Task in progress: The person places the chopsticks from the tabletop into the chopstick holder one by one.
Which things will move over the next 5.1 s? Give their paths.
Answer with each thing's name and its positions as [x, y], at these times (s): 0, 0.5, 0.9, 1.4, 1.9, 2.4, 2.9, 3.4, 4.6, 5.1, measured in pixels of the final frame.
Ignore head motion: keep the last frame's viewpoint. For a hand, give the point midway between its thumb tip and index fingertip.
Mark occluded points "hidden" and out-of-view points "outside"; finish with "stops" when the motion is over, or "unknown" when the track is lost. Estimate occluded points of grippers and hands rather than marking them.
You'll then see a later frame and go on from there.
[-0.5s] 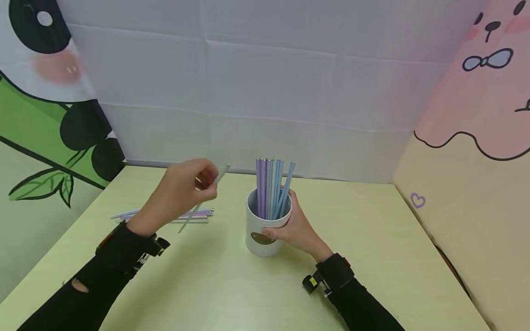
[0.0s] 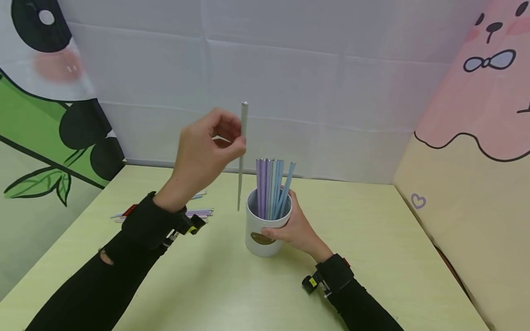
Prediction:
green chopstick: [227, 187] [251, 180] [269, 175] [271, 186] [273, 191] hidden hidden hidden hidden hidden
green chopstick: [158, 224] [158, 224] [158, 224] [158, 224] [158, 224] [158, 224] [158, 224] [158, 224] [201, 226] [254, 199]

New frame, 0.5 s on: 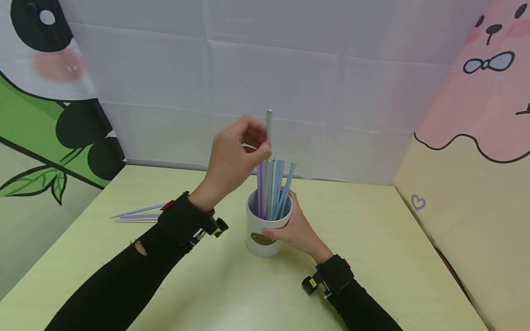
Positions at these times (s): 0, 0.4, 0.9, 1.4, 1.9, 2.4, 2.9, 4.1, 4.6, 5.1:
green chopstick: [253, 179] [270, 174] [272, 185] [274, 191] hidden hidden hidden hidden hidden hidden
green chopstick: [147, 222] [147, 222] [147, 222] [147, 222] [147, 222] [147, 222] [147, 222] [206, 221] [273, 185] [281, 155]

